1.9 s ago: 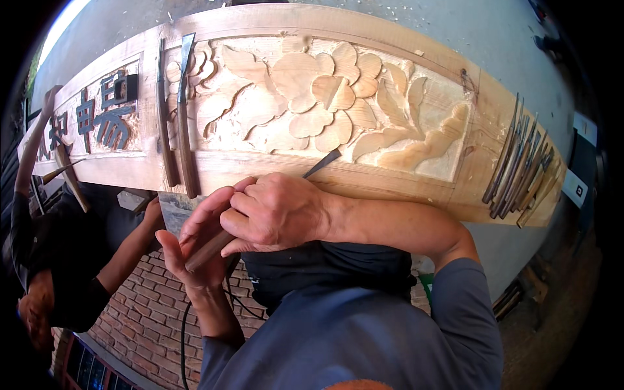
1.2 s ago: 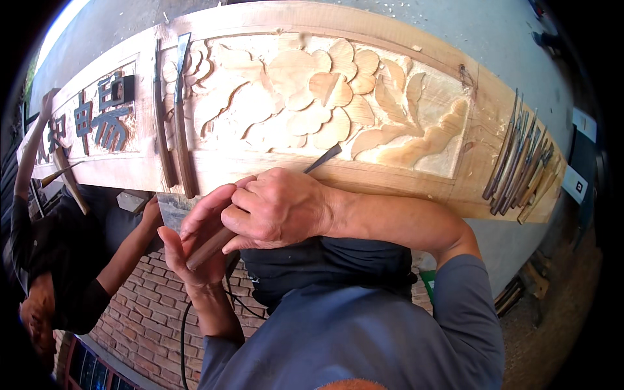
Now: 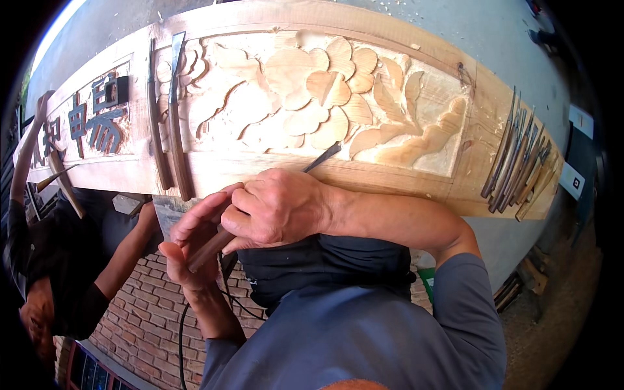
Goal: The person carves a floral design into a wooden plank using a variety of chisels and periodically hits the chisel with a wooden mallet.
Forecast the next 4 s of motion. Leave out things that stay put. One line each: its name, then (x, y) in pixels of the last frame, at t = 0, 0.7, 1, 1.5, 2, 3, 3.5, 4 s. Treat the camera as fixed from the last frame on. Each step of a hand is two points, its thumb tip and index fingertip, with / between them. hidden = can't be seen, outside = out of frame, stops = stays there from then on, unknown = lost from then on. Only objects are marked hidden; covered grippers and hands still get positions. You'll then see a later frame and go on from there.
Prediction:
flat chisel with dark brown handle: (264, 205) (271, 215) (258, 193) (242, 187) (243, 179) (257, 218) (420, 238) (417, 221)
left hand: (150, 252)/(220, 195) (136, 276)/(220, 203) (121, 250)/(202, 183) (117, 232)/(188, 178) (122, 211)/(186, 179) (150, 223)/(202, 178) (391, 206)/(402, 183) (385, 191)/(393, 171)
right hand: (234, 246)/(248, 215) (234, 236)/(242, 215) (218, 226)/(234, 199) (197, 216)/(218, 189) (196, 203)/(210, 178) (228, 219)/(239, 198) (471, 317)/(432, 268) (483, 308)/(435, 260)

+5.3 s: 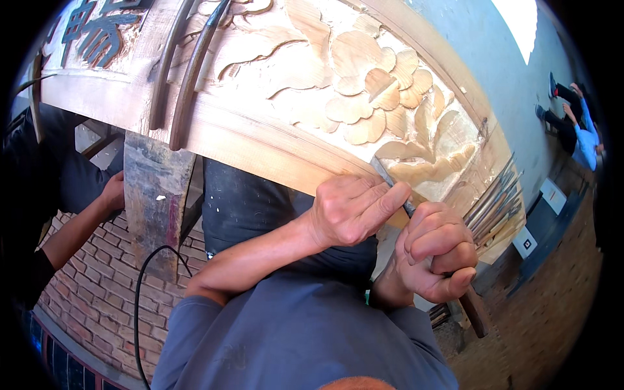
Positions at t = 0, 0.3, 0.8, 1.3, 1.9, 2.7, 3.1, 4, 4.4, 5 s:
flat chisel with dark brown handle: (426, 234) (430, 228) (425, 231) (439, 238) (406, 242) (396, 227) (396, 227) (394, 228) (400, 236) (483, 112)
left hand: (390, 193)/(407, 180) (390, 190)/(403, 174) (384, 189)/(402, 173) (394, 199)/(423, 182) (385, 207)/(399, 197) (373, 201)/(394, 189) (373, 202)/(395, 189) (372, 200)/(394, 185) (383, 197)/(398, 187) (395, 235)/(394, 214)
right hand: (481, 283)/(435, 263) (487, 262)/(439, 256) (477, 262)/(428, 256) (502, 302)/(447, 273) (428, 279)/(418, 232) (410, 240)/(394, 213) (412, 239)/(393, 213) (406, 238)/(392, 212) (407, 251)/(410, 222) (559, 119)/(513, 98)

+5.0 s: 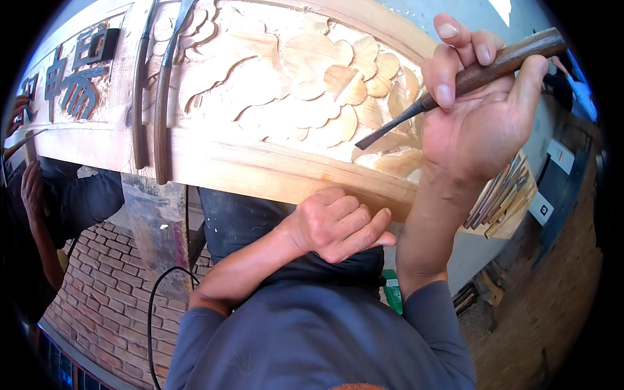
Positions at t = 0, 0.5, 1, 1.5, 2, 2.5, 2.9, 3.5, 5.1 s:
flat chisel with dark brown handle: (456, 86) (398, 73) (398, 77) (457, 117) (434, 211) (434, 211) (418, 226) (422, 229) (418, 79)
left hand: (390, 232)/(384, 211) (389, 228)/(382, 210) (389, 226)/(380, 208) (386, 230)/(383, 209) (376, 190)/(385, 163) (372, 189)/(384, 163) (373, 191)/(373, 167) (378, 197)/(390, 174) (377, 212)/(383, 202)
right hand: (543, 73)/(484, 61) (457, 20)/(412, 44) (451, 26)/(410, 48) (537, 99)/(489, 104) (510, 250)/(448, 230) (505, 231)/(439, 232) (459, 228)/(406, 236) (490, 274)/(428, 250) (487, 44)/(425, 68)

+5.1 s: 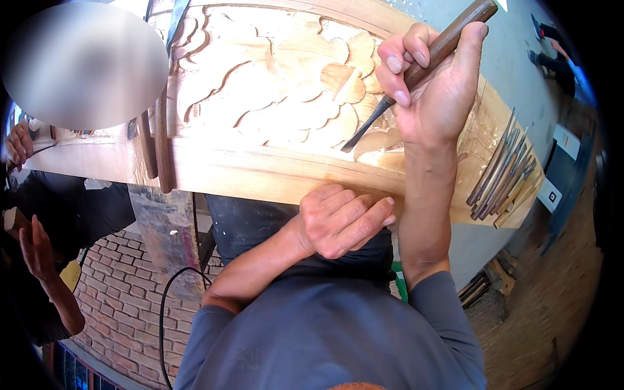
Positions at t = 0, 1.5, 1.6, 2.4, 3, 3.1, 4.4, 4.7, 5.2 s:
flat chisel with dark brown handle: (417, 73) (448, 198) (448, 198) (429, 213) (425, 221) (422, 220) (393, 81) (387, 78) (445, 137)
left hand: (383, 209)/(388, 199) (387, 191)/(390, 159) (386, 191)/(390, 160) (374, 186)/(387, 164) (385, 198)/(397, 180) (383, 197)/(393, 178) (376, 206)/(394, 201) (376, 208)/(394, 203) (382, 199)/(398, 187)
right hand: (486, 32)/(424, 61) (537, 263)/(474, 229) (536, 260)/(472, 228) (504, 259)/(441, 236) (503, 294)/(447, 254) (498, 294)/(442, 251) (454, 14)/(416, 37) (452, 11)/(409, 36) (535, 128)/(490, 142)

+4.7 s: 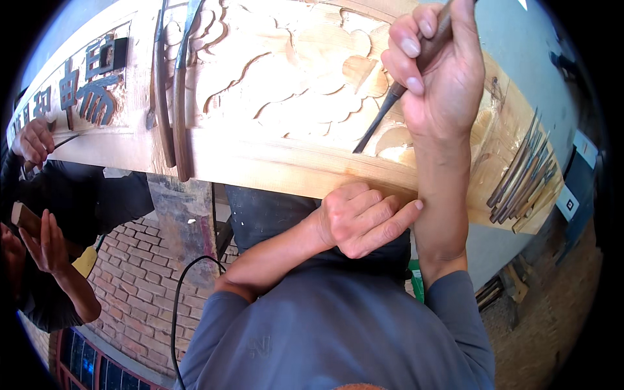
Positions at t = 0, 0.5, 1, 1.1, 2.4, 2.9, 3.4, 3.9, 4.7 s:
flat chisel with dark brown handle: (410, 73) (469, 134) (432, 193) (428, 200) (308, 217) (283, 208) (282, 203) (277, 189) (276, 193)
left hand: (396, 206)/(415, 201) (402, 197)/(419, 186) (394, 181)/(415, 160) (391, 187)/(411, 165) (168, 273)/(259, 204) (197, 303)/(236, 204) (218, 307)/(232, 197) (197, 272)/(225, 181) (215, 270)/(225, 184)
right hand: (475, 7)/(433, 31) (558, 134)/(513, 145) (477, 231)/(455, 217) (431, 231)/(438, 209) (268, 287)/(291, 250) (252, 264)/(269, 239) (247, 262)/(260, 234) (231, 238)/(232, 217) (244, 242)/(223, 230)

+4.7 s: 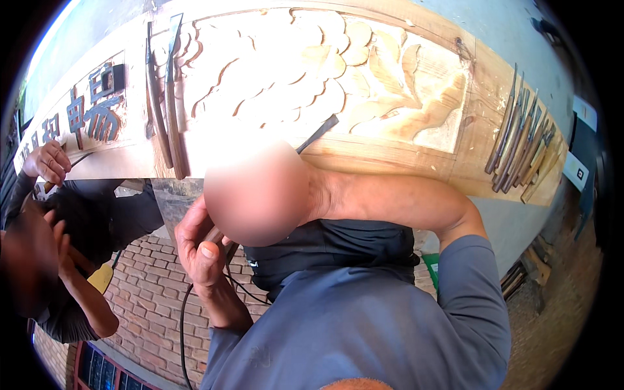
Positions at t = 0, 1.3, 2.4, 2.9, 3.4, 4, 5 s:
flat chisel with dark brown handle: (263, 182) (263, 167) (235, 99) (214, 94) (199, 91) stops
narrow chisel with light brown handle: (152, 93) (152, 93) (152, 93) (152, 93) (152, 93) (142, 106) (247, 158)
left hand: (204, 248)/(218, 179) (183, 229)/(205, 162) (218, 176)/(208, 149) (226, 146)/(206, 138) (193, 125)/(183, 129) (151, 125)/(146, 133) (206, 204)/(216, 201)
right hand: (235, 227)/(215, 218) (225, 200)/(215, 185) (282, 194)/(270, 178) (309, 180)/(302, 174) (305, 169)/(299, 167) (305, 163)/(302, 164) (299, 214)/(300, 204)

